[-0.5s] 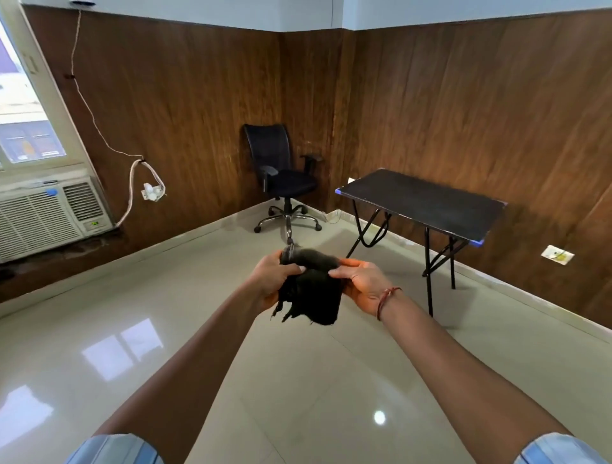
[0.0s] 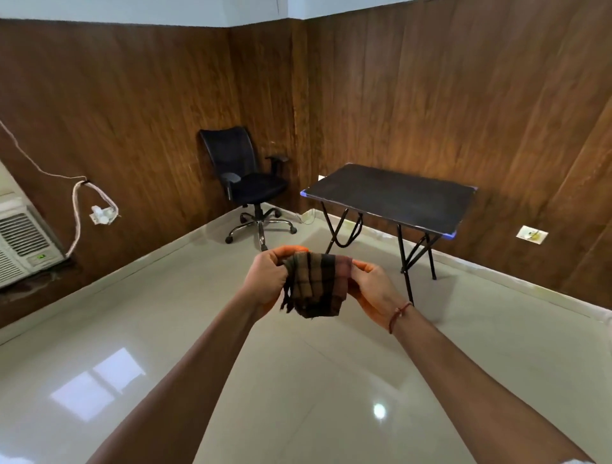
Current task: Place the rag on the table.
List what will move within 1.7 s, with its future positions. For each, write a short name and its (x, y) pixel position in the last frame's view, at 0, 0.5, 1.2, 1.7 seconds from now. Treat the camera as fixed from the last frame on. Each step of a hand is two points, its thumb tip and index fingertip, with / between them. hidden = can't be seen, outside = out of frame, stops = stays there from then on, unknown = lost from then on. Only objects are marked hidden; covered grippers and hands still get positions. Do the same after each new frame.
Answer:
dark plaid rag: (316, 282) (396, 198) (398, 208) (433, 218)
left hand: (296, 269)/(308, 256) (381, 183)/(390, 178) (393, 201)/(398, 201) (425, 219)/(429, 217)
right hand: (343, 266)/(330, 265) (412, 191)/(407, 183) (408, 208)/(407, 204) (442, 219)/(445, 214)

